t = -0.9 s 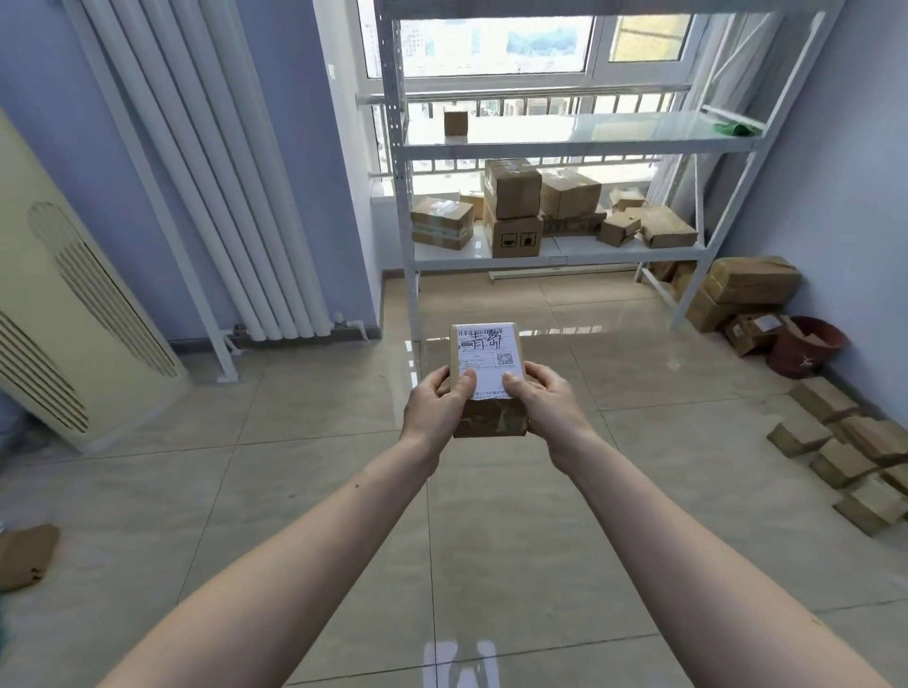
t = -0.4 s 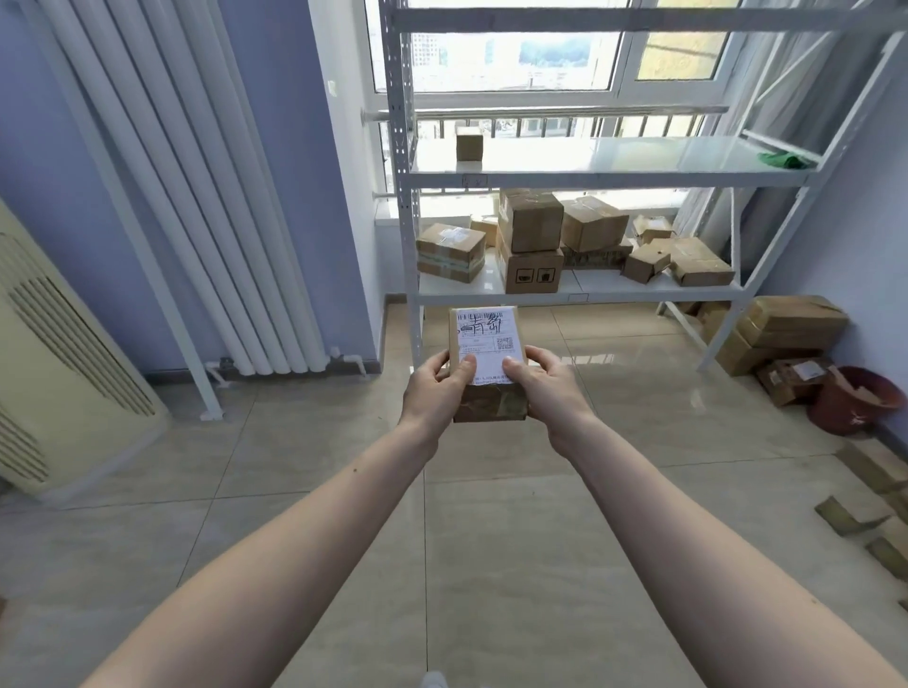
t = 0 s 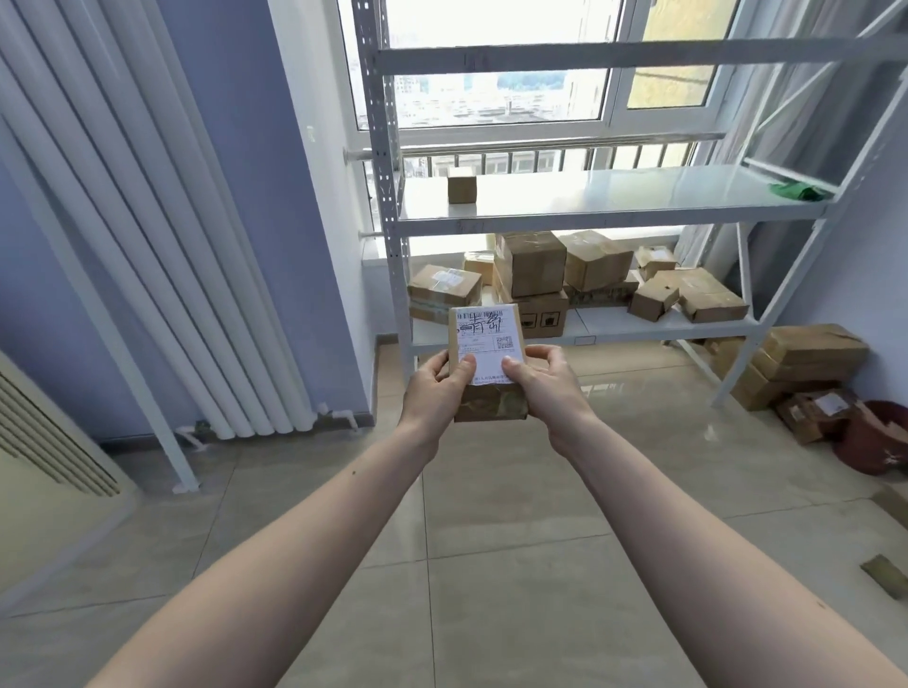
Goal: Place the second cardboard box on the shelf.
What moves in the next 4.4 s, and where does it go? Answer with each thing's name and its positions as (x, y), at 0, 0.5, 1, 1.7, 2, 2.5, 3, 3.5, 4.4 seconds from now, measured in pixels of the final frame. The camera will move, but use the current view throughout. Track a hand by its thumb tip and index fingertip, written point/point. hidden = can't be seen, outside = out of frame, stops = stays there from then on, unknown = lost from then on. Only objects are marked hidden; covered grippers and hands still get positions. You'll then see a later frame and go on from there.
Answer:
small cardboard box with white shipping label and brown tape: (488, 362) (496, 235) (489, 145) (484, 37) (485, 11) (477, 23) stops
left hand: (473, 357)/(471, 350) (492, 235)/(489, 230) (489, 155)/(476, 147) (481, 43)/(468, 30) (483, 3)/outside (476, 27)/(469, 12) (473, 29)/(466, 20) (478, 35)/(458, 31) (468, 39)/(454, 32)
right hand: (503, 359)/(520, 350) (507, 238)/(515, 230) (495, 156)/(506, 141) (492, 48)/(501, 31) (492, 1)/outside (478, 17)/(485, 13) (477, 23)/(481, 22) (477, 34)/(488, 33) (475, 39)/(486, 35)

